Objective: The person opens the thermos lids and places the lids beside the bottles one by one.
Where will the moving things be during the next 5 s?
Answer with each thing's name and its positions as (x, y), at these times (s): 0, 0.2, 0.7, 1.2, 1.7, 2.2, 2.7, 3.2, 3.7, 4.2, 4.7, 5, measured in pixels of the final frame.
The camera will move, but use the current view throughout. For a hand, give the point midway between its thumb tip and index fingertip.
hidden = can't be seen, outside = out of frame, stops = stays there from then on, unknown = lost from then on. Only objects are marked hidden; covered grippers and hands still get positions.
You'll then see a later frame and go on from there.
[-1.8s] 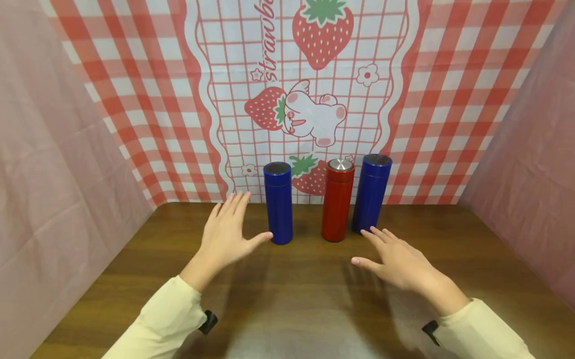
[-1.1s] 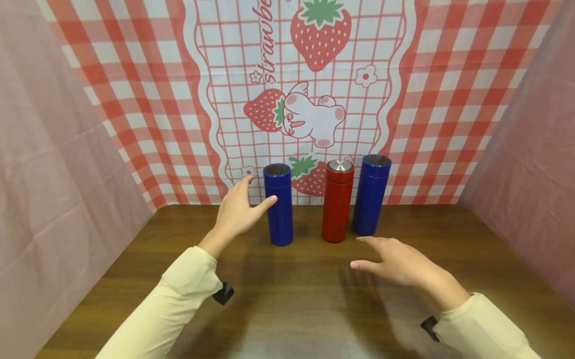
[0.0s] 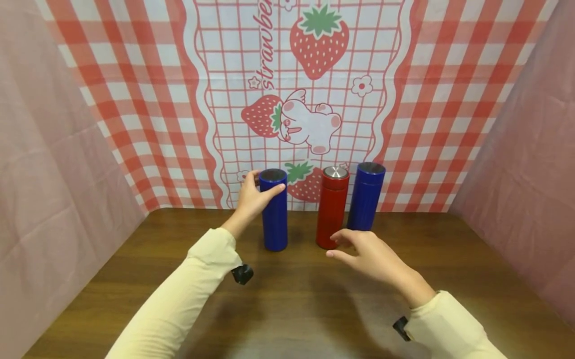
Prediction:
blue thermos bottle: (275, 218) (275, 219) (281, 226) (289, 245) (293, 256) (289, 255) (290, 264) stops
blue thermos lid with black top: (273, 181) (273, 181) (283, 189) (292, 202) (294, 211) (290, 211) (291, 215) stops
left hand: (277, 178) (279, 177) (290, 186) (299, 200) (301, 209) (297, 209) (299, 212) (299, 216) (302, 216) stops
right hand: (333, 246) (329, 246) (322, 245) (316, 237) (299, 234) (293, 233) (293, 239) (293, 241) (294, 250) stops

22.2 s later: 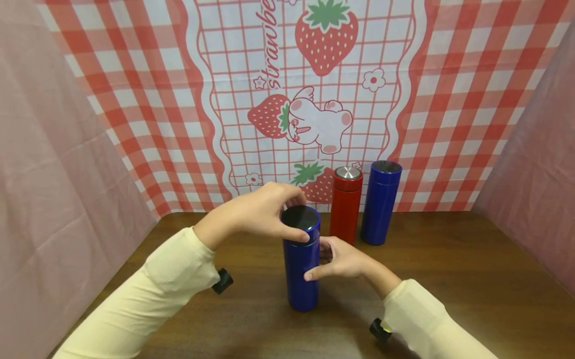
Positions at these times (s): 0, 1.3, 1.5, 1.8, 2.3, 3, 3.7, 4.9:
blue thermos bottle: (302, 272) (301, 273) (302, 273) (301, 272) (301, 273) (301, 272) (301, 271) (317, 281)
blue thermos lid with black top: (301, 222) (300, 225) (300, 225) (299, 224) (300, 224) (293, 213) (249, 221) (221, 274)
left hand: (312, 223) (306, 224) (305, 227) (306, 226) (306, 225) (298, 212) (258, 219) (232, 273)
right hand: (307, 260) (307, 260) (307, 261) (307, 260) (307, 260) (307, 261) (307, 262) (319, 272)

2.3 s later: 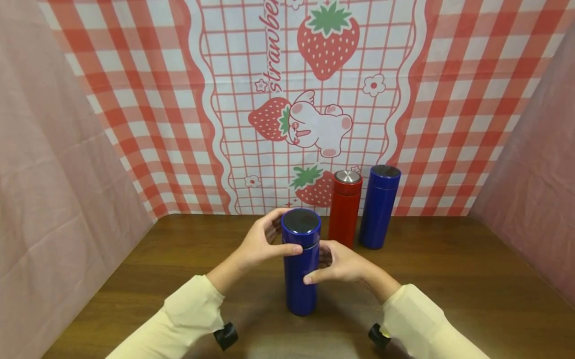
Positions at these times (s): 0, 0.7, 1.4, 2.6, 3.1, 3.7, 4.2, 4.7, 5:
blue thermos bottle: (301, 276) (301, 275) (301, 273) (317, 285) (356, 273) (405, 263) (425, 261) (433, 258) (434, 256)
blue thermos lid with black top: (301, 226) (295, 215) (251, 223) (220, 276) (212, 281) (209, 283) stops
left hand: (307, 228) (299, 215) (259, 221) (231, 276) (224, 279) (221, 281) (221, 285) (221, 284) (224, 281)
right hand: (307, 263) (307, 264) (307, 265) (319, 275) (359, 264) (411, 254) (434, 249) (444, 244) (445, 244)

